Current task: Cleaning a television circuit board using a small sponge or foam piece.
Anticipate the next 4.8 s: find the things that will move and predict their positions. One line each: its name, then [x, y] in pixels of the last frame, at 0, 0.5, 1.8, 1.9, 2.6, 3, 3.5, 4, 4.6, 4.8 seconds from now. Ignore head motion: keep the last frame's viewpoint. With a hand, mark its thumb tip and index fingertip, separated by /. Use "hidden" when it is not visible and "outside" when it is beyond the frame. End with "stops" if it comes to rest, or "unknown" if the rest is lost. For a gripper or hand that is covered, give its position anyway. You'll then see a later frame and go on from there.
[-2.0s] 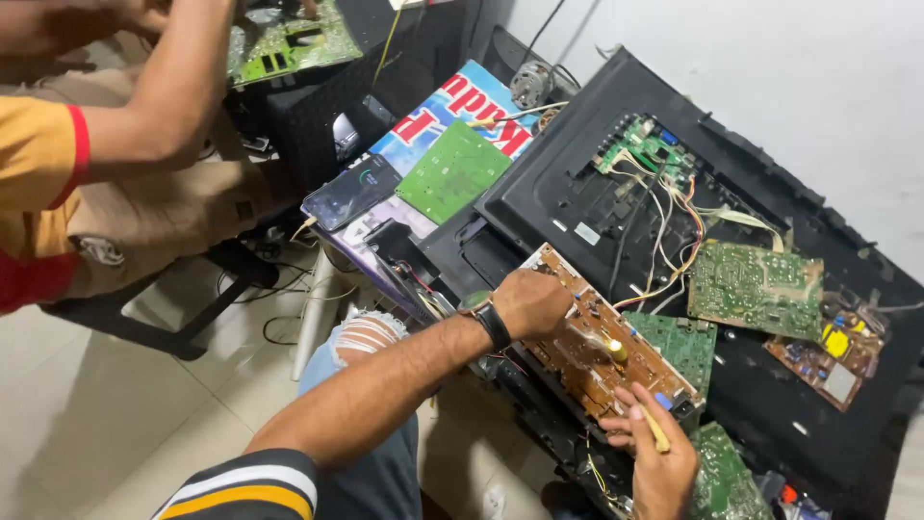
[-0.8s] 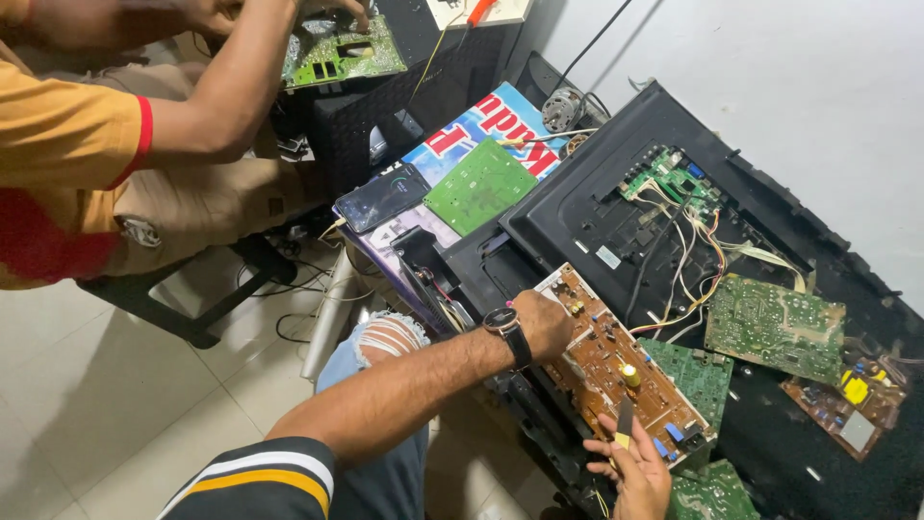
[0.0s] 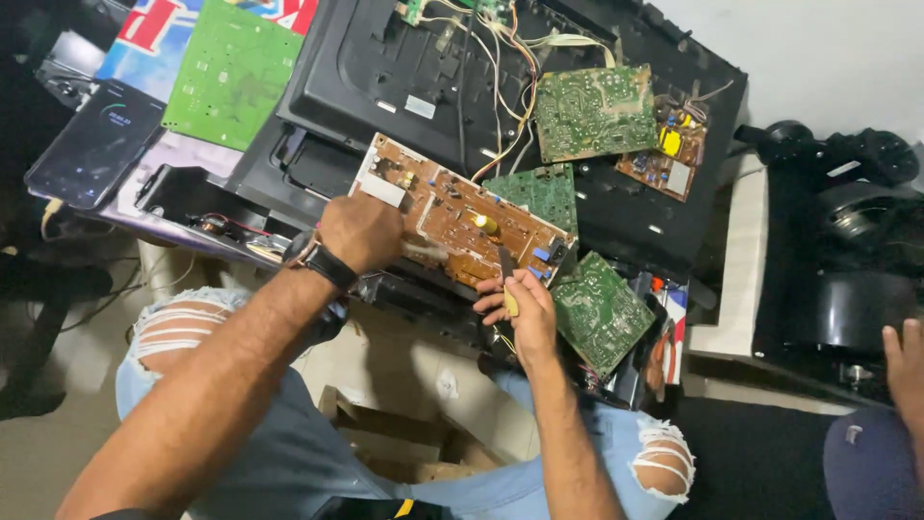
white and pink toothbrush: [416, 251] [407, 248] [398, 243] stops
yellow-handled blade tool: [508, 280] [506, 280] [456, 262] [455, 254] stops
left hand: [397, 217]/[379, 234] [389, 235]/[368, 239] [372, 217]/[362, 229] stops
right hand: [511, 278]/[497, 281] [508, 278]/[497, 284] [460, 271]/[455, 265] [457, 256]/[457, 253] [458, 261]/[450, 245] [454, 262]/[443, 246] [459, 258]/[451, 238] [449, 260]/[439, 247] [455, 259]/[447, 242] [458, 260]/[449, 241]

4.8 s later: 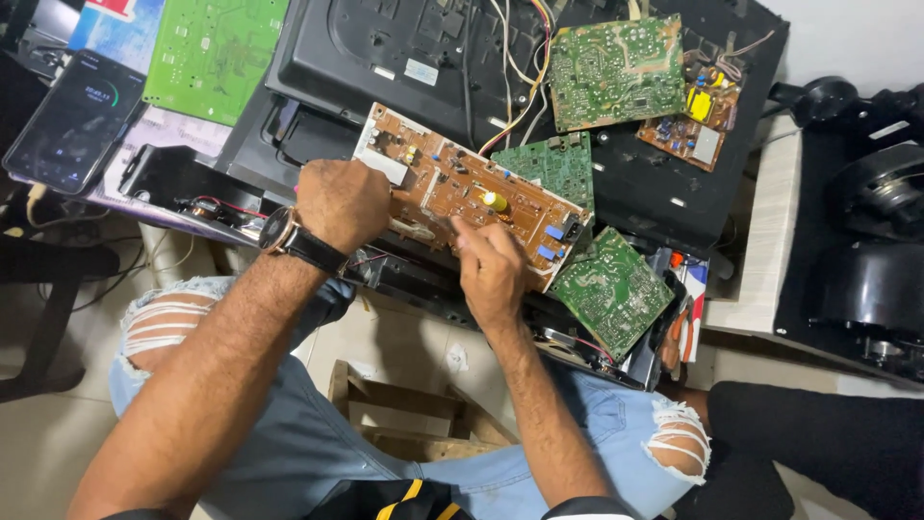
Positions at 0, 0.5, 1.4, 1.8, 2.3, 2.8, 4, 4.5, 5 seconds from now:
white and pink toothbrush: [400, 225] [402, 227] [418, 206] [422, 225] [436, 234] [396, 199] [402, 208] [393, 201] [392, 210]
yellow-handled blade tool: [459, 237] [451, 237] [483, 226] [483, 224] [481, 224] [482, 223] [479, 223] [478, 223] [471, 230]
left hand: [376, 197]/[363, 211] [378, 199]/[364, 214] [399, 200]/[380, 210] [401, 211]/[386, 222] [409, 210]/[400, 219] [374, 196]/[360, 208] [369, 199]/[357, 214] [375, 195]/[355, 200] [365, 200]/[352, 211]
right hand: [466, 243]/[456, 224] [460, 244]/[451, 228] [483, 233]/[486, 216] [482, 234]/[485, 217] [483, 232]/[487, 216] [483, 232]/[488, 216] [481, 233]/[486, 217] [481, 234]/[486, 218] [475, 238]/[474, 223]

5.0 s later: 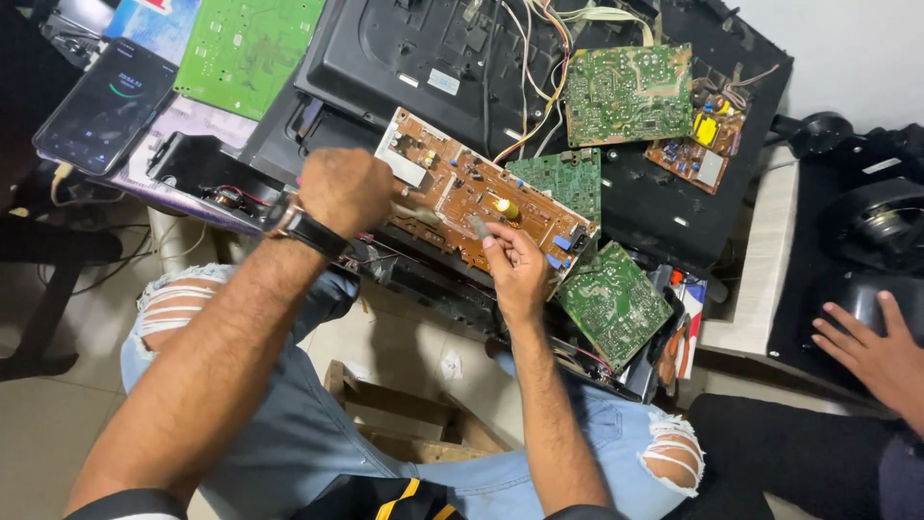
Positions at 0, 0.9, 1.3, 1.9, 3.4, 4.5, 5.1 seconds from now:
white and pink toothbrush: [407, 211] [410, 226] [411, 226] [442, 234] [432, 228] [407, 213] [410, 227]
yellow-handled blade tool: [484, 234] [470, 249] [477, 245] [487, 232] [481, 233] stops
left hand: [382, 200]/[368, 210] [382, 193]/[377, 214] [386, 203]/[377, 215] [399, 197]/[394, 215] [416, 204]/[406, 223] [384, 194]/[370, 216] [391, 208]/[370, 221]
right hand: [487, 242]/[487, 228] [468, 254]/[462, 236] [473, 249]/[469, 229] [490, 240]/[491, 222] [485, 243]/[490, 226] stops

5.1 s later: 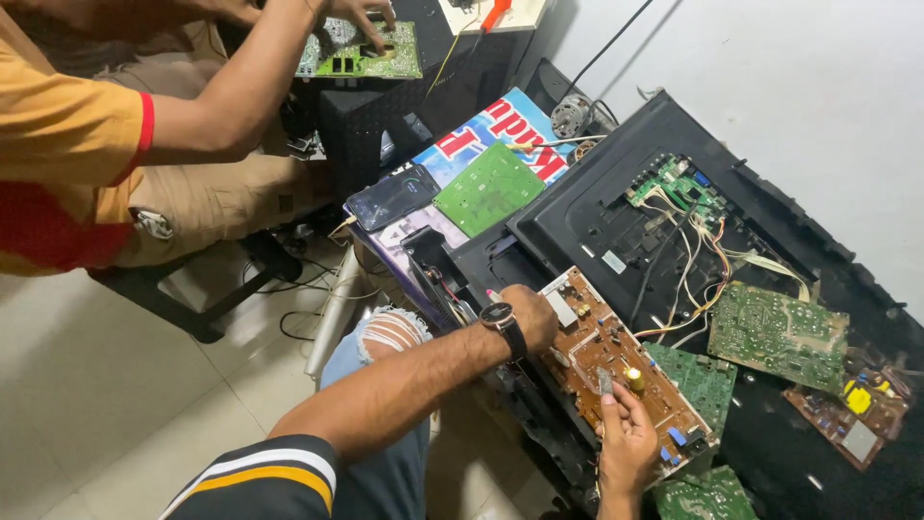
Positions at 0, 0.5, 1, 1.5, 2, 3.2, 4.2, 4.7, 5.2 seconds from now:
white and pink toothbrush: [556, 354] [556, 352] [560, 357] [566, 363] [570, 375] [567, 360] [571, 225] [581, 278] [587, 293]
left hand: [548, 333]/[526, 336] [549, 344]/[528, 335] [549, 354]/[527, 344] [556, 354]/[535, 347] [560, 376]/[541, 375] [567, 360]/[541, 359] [551, 241]/[544, 244] [554, 284]/[546, 297] [571, 299]/[561, 303]

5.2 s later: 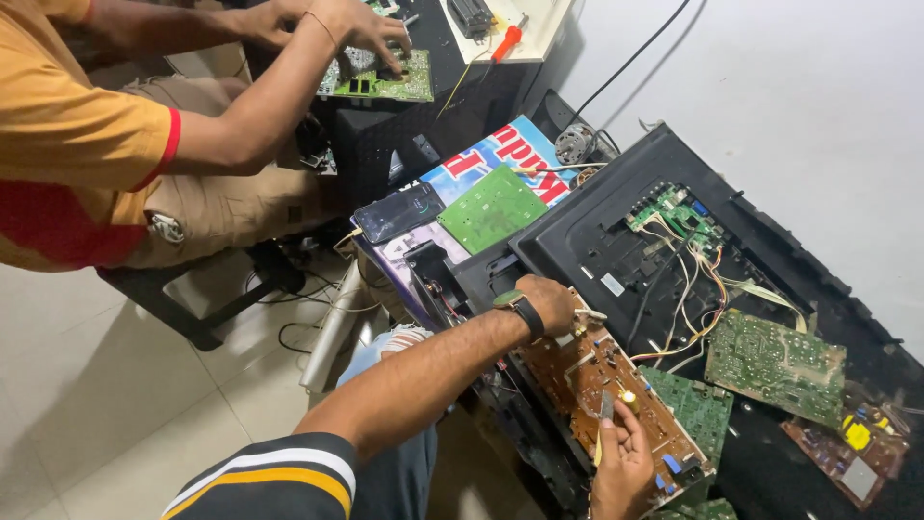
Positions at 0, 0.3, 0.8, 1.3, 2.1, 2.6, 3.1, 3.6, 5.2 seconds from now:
long brown circuit board: [609, 397] [615, 402] [611, 405] [604, 391] [603, 379] [591, 377] [592, 378] [590, 382] [608, 414]
yellow-handled blade tool: [603, 425] [601, 421] [603, 423] [607, 421] [615, 423] [632, 435] [624, 441] [610, 432] hidden
left hand: [567, 316]/[557, 321] [588, 324]/[570, 329] [606, 330]/[573, 319] [587, 315]/[563, 302] [573, 324]/[557, 316] [560, 331]/[536, 323] [574, 318]/[543, 309] [568, 320]/[540, 319] [573, 334]/[545, 331]
right hand: [606, 421]/[619, 402] [607, 422]/[608, 411] [611, 426]/[614, 411] [599, 421]/[618, 410] [610, 421]/[613, 416] [634, 433]/[635, 422] [616, 437]/[620, 434] [619, 439]/[607, 427] outside

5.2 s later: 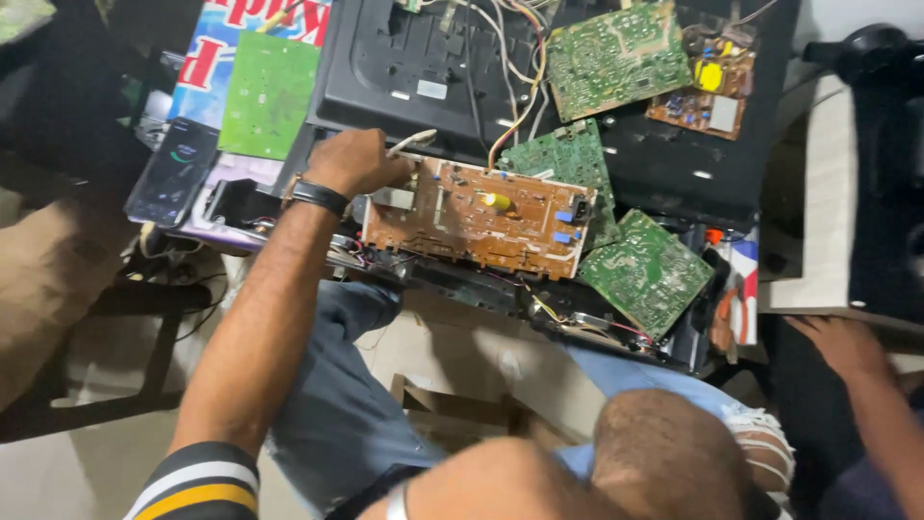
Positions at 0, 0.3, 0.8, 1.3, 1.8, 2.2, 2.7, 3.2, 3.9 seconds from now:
long brown circuit board: [478, 217] [473, 203] [476, 212] [476, 210] [474, 211] [477, 208] [491, 178] [514, 157] [511, 152]
white and pink toothbrush: [401, 144] [389, 126] [396, 128] [397, 131] [404, 137] [399, 137] [403, 154] [426, 168] [423, 167]
yellow-handled blade tool: hidden hidden [610, 196] [584, 212] [580, 202] [585, 188] [577, 113] [580, 55] [577, 156]
left hand: [411, 165]/[383, 181] [394, 162]/[372, 159] [403, 160]/[378, 162] [399, 163]/[382, 165] [408, 165]/[384, 165] [408, 168]/[383, 164] [415, 183]/[387, 196] [440, 202]/[429, 217] [425, 189]/[404, 210]
right hand: [816, 331]/[784, 309] [790, 301]/[787, 274] [612, 206]/[621, 206] [580, 217]/[586, 219] [581, 209]/[586, 212] [586, 194]/[593, 199] [582, 121]/[585, 127] [581, 64]/[589, 66] [580, 148]/[578, 154]

